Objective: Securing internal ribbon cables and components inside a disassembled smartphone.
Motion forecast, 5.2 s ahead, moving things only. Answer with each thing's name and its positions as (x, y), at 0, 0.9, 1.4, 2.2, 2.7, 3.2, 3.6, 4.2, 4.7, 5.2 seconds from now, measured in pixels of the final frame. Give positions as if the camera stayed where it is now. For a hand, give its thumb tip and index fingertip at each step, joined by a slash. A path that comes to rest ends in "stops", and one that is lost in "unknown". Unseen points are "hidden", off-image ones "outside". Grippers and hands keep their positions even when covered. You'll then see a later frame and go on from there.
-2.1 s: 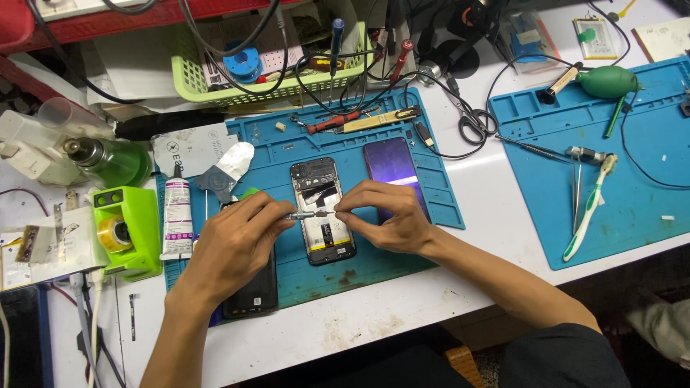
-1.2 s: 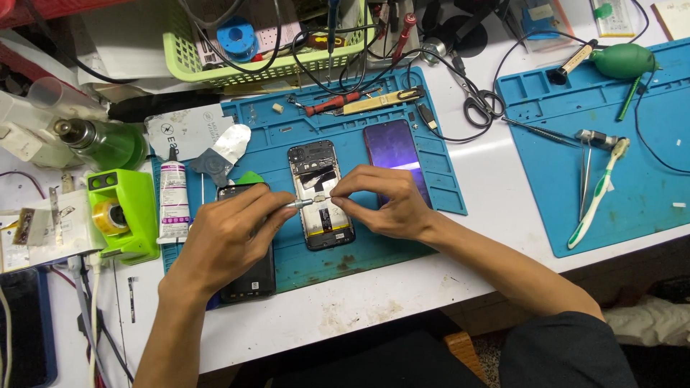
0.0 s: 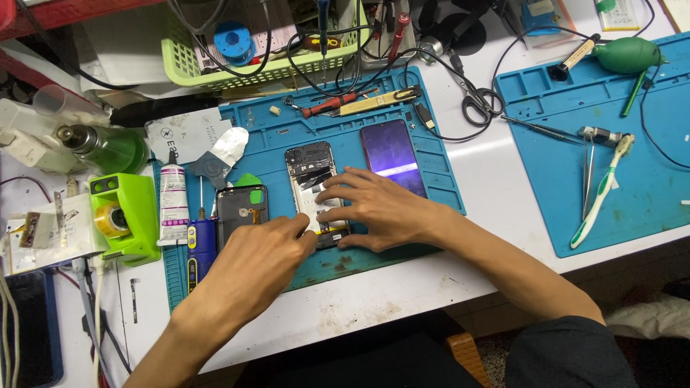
silver precision screwdriver: hidden hidden hidden hidden (292, 225) (304, 230) (292, 213) (278, 109) (288, 87) (252, 123)
left hand: (281, 251)/(300, 246) (331, 249)/(309, 225) (304, 238)/(309, 237) (305, 250)/(320, 239) (292, 236)/(287, 222) (305, 247)/(300, 238) (291, 223)/(299, 201) (278, 109)/(281, 104) (295, 80)/(294, 77) (253, 109)/(247, 116)
right hand: (342, 249)/(321, 224) (340, 251)/(320, 223) (345, 244)/(322, 219) (341, 240)/(326, 219) (334, 233)/(323, 217) (325, 227)/(321, 216) (325, 210)/(322, 194) (327, 198)/(319, 172) (330, 204)/(321, 194) (330, 207)/(326, 201)

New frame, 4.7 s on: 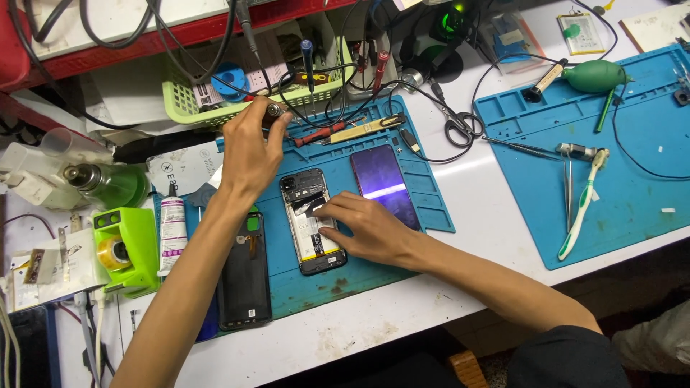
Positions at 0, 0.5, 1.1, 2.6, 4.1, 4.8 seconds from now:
silver precision screwdriver: (279, 122) (247, 156) (263, 184) (250, 163) stops
black phone back cover: (245, 268) (245, 268) (245, 268) (300, 207) (322, 197) (315, 195)
left hand: (285, 115)/(285, 113) (247, 144)/(242, 150) (263, 173)/(255, 180) (250, 174)/(264, 171) (294, 179)/(302, 182) (287, 183)/(285, 186)
right hand: (322, 229)/(314, 220) (323, 231)/(319, 225) (319, 240)/(318, 233) (309, 253)/(306, 197) (333, 200)/(309, 189) (318, 221)/(326, 176)

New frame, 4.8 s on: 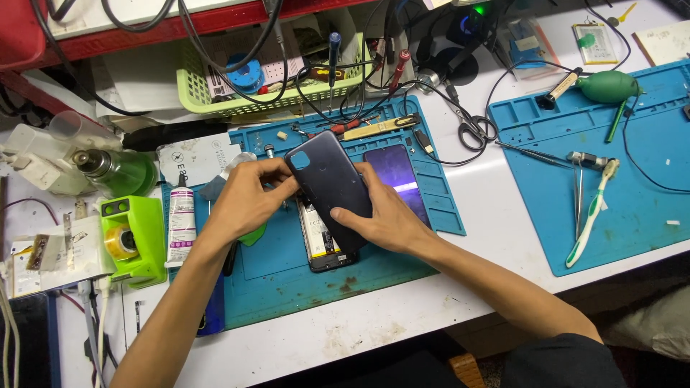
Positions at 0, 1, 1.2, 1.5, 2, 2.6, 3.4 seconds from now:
black phone back cover: (331, 192) (335, 219) (332, 220) (333, 218) stops
left hand: (304, 178)/(300, 181) (288, 191)/(294, 194) (288, 195)/(292, 195) (286, 190)/(292, 193) (288, 190)/(292, 190) stops
right hand: (336, 218)/(343, 173) (318, 233)/(334, 155) (317, 230)/(333, 162) (313, 224)/(318, 172) (318, 211)/(301, 199) (317, 213)/(307, 200) (313, 218)/(304, 202)

